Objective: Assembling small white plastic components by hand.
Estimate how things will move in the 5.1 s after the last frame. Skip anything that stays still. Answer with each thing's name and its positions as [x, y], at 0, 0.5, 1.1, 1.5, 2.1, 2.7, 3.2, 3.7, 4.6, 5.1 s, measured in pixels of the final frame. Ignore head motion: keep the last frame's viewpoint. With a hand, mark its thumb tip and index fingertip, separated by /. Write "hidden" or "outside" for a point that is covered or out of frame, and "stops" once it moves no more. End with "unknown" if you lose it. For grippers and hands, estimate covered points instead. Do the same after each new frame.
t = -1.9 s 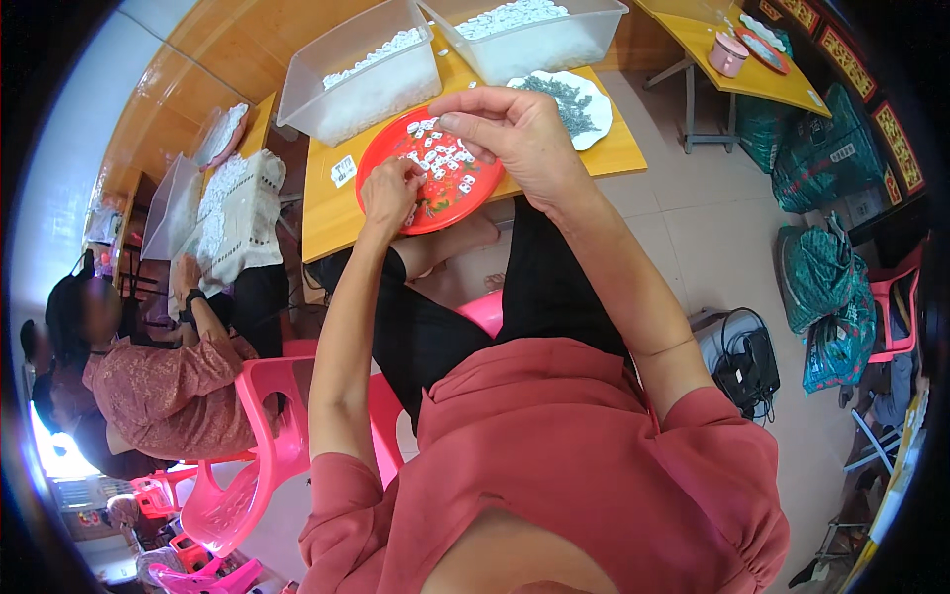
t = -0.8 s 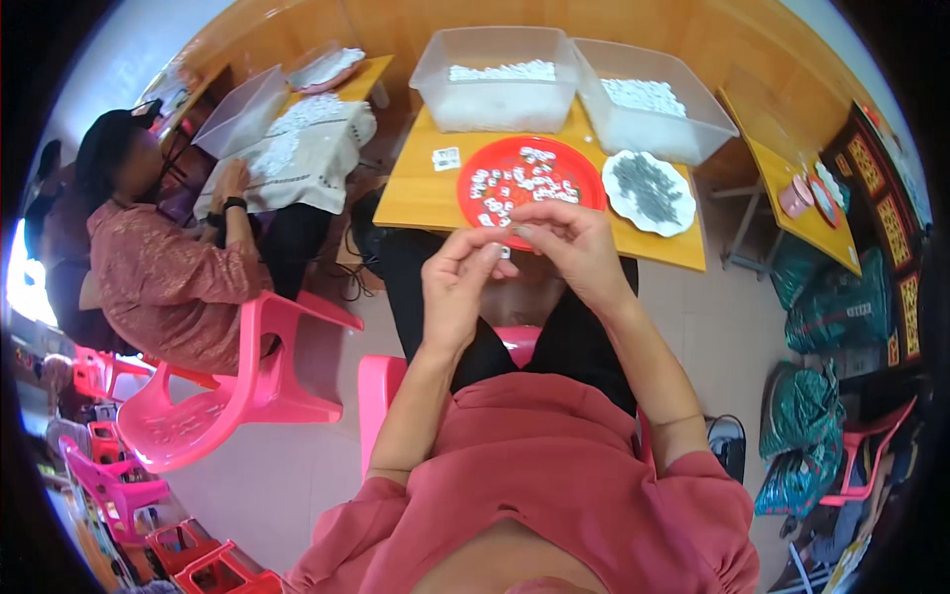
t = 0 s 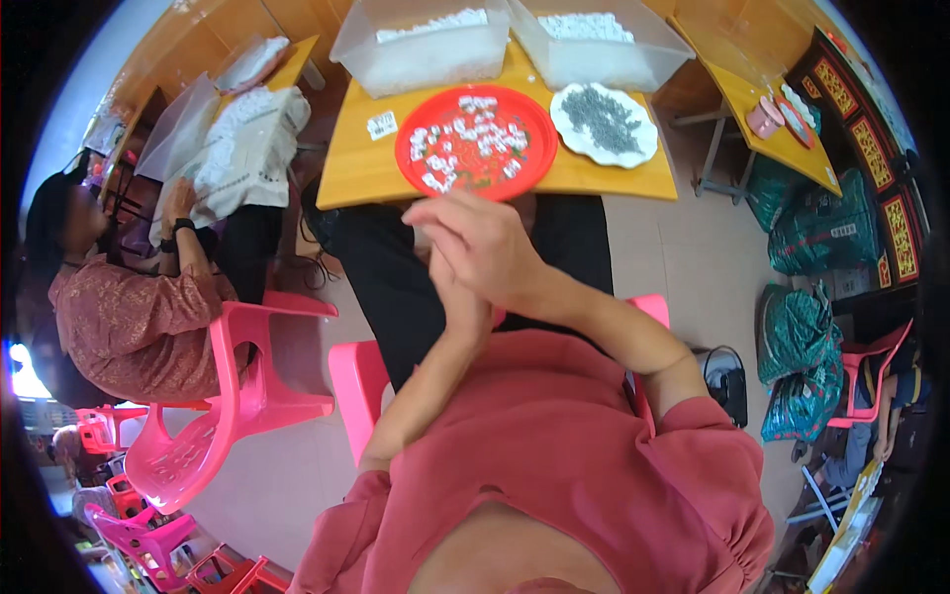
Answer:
tiny gray metal spring: [460, 157] [470, 141] [475, 140] [482, 140] [491, 128] [476, 131] [506, 133] [467, 167] [378, 256] [381, 254]
left hand: [459, 215]/[467, 205] [501, 314]/[501, 309] [511, 320]/[507, 319] [511, 328]/[508, 327] [511, 343]/[506, 343] [532, 358]/[529, 360] [508, 349]/[508, 347] [487, 297]/[491, 296] [370, 269]/[361, 251] [371, 269]/[362, 255]
right hand: [437, 228]/[429, 217] [486, 148]/[476, 131] [490, 148]/[482, 134] [498, 145]/[488, 127] [503, 135]/[498, 119] [484, 132]/[481, 122] [519, 138]/[512, 127] [509, 142]/[498, 133] [398, 250]/[387, 234] [398, 253]/[386, 238]

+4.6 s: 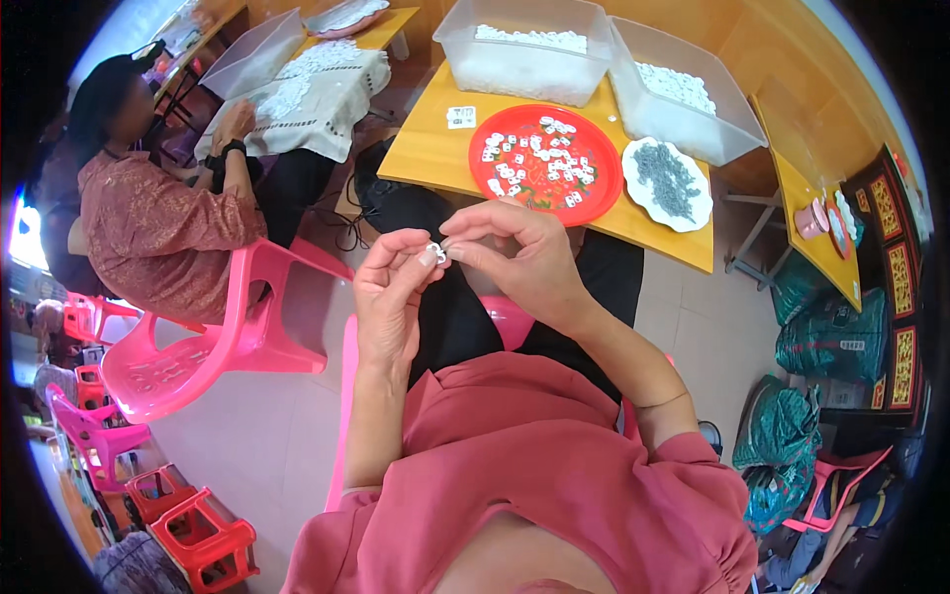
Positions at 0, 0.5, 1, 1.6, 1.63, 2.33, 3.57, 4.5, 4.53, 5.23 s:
small white plastic housing: [433, 254] [436, 254] [437, 253] [439, 254] [439, 253] [439, 249] [476, 191] [476, 201] stops
left hand: [428, 254]/[425, 234] [429, 254]/[424, 238] [433, 257]/[423, 239] [441, 258]/[428, 242] [441, 258]/[428, 241] [442, 253]/[441, 243] [469, 189]/[475, 188] [469, 196]/[478, 192] [470, 196]/[479, 193] [463, 199]/[469, 194]
right hand: [463, 245]/[458, 227] [462, 248]/[454, 230] [461, 249]/[454, 230] [466, 250]/[483, 231] [467, 249]/[482, 231] [464, 249]/[465, 252] [513, 183]/[520, 177] [503, 191]/[506, 185] [502, 193]/[503, 186] [501, 200]/[495, 190]

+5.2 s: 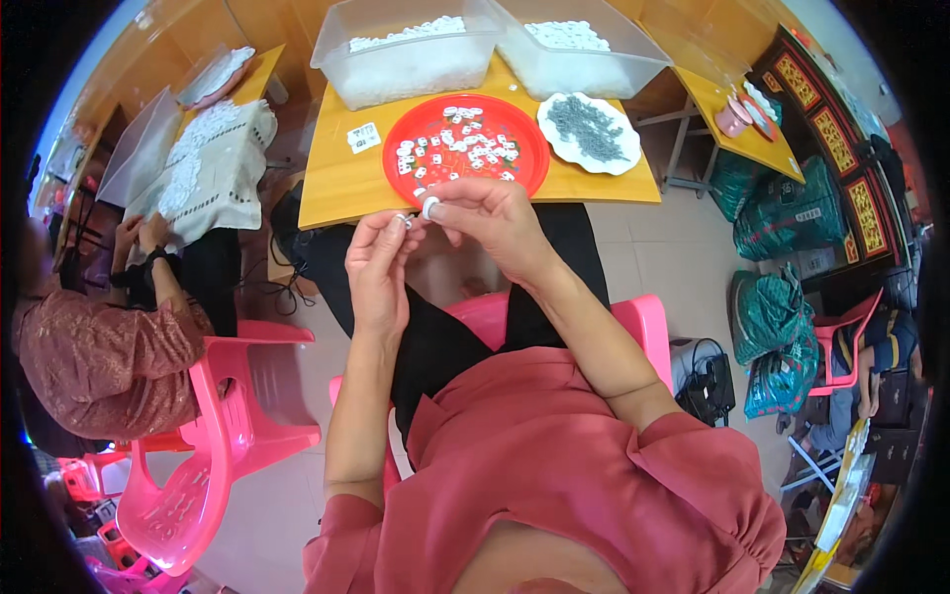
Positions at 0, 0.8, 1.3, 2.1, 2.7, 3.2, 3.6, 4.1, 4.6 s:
small white plastic housing: [405, 220] [409, 220] [410, 222] [419, 223] [421, 236] [411, 231] [419, 232] [413, 231] [414, 244]
small white plastic cover: [429, 208] [425, 211] [424, 212] [419, 219] [421, 231] [411, 228] [419, 229] [413, 228] [414, 243]
left hand: [399, 222]/[403, 214] [407, 223]/[409, 213] [414, 223]/[413, 217] [425, 230]/[420, 229] [432, 244]/[441, 217] [417, 238]/[428, 216] [413, 230]/[428, 214] [400, 235]/[420, 210] [402, 242]/[432, 225]
right hand: [440, 209]/[430, 201] [440, 214]/[427, 202] [439, 215]/[428, 201] [443, 220]/[427, 206] [445, 232]/[455, 208] [439, 230]/[438, 227] [438, 229]/[437, 250] [422, 249]/[440, 230] [419, 262]/[436, 238]

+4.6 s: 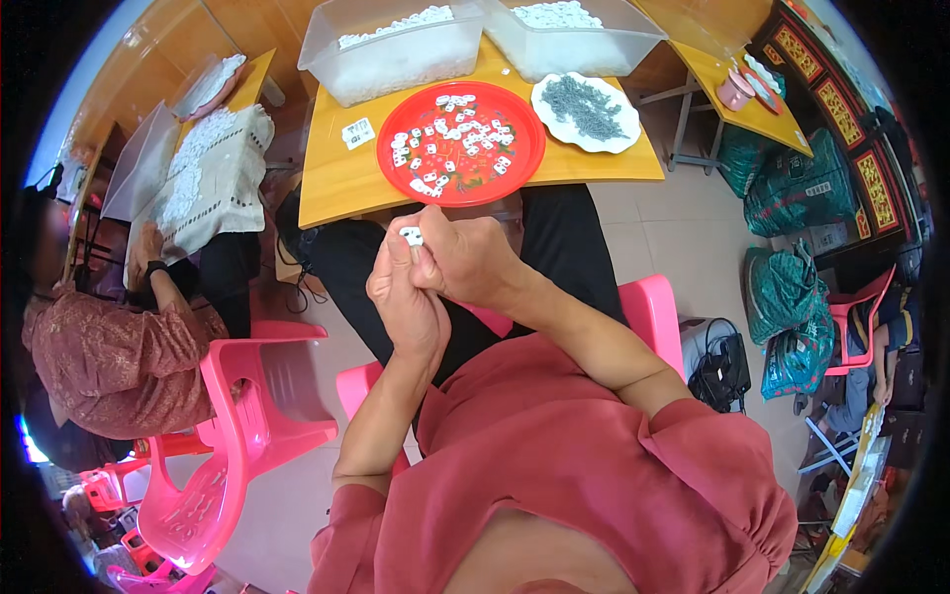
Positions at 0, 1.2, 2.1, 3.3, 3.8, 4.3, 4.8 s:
small white plastic housing: [411, 236] [413, 216] [415, 213] [345, 120] stops
small white plastic cover: [411, 235] [413, 214] [415, 210] [345, 120] stops
left hand: [394, 235]/[423, 216] [408, 221]/[419, 196] [411, 219]/[414, 206] [331, 167]/[334, 169] [352, 188]/[353, 183] [345, 157]/[341, 144] [352, 132]/[352, 127]
right hand: [412, 253]/[428, 229] [435, 208]/[433, 237] [440, 214]/[440, 211] [465, 207]/[469, 207] [469, 214]/[470, 213] [473, 217]/[475, 215] [487, 212]/[488, 212]

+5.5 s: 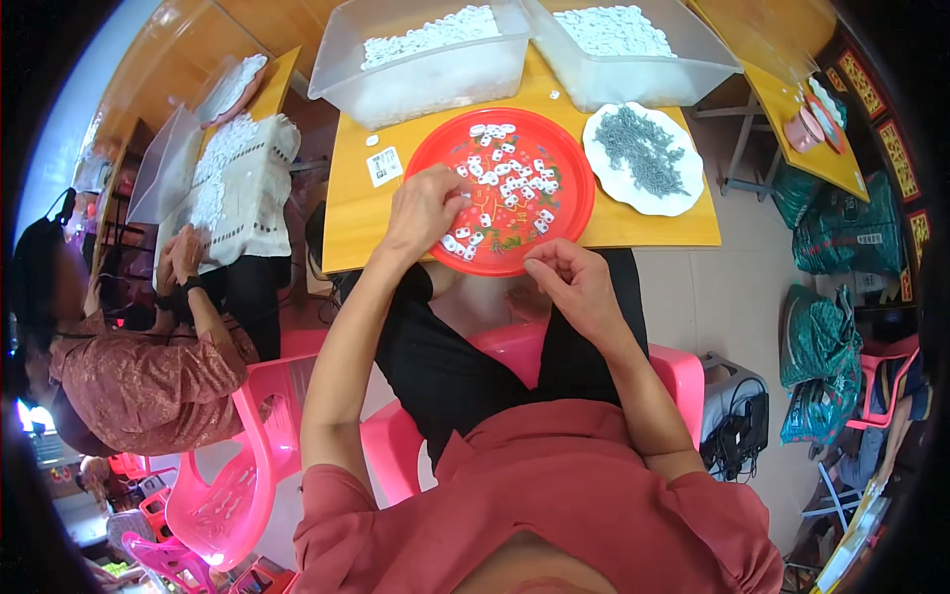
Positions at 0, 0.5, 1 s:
small white plastic housing: hidden [500, 208] [473, 314]
left hand: [467, 201]/[467, 187] [499, 221]/[497, 206] [465, 308]/[475, 297]
right hand: [535, 265]/[533, 264] [545, 262]/[545, 255] [484, 323]/[478, 309]

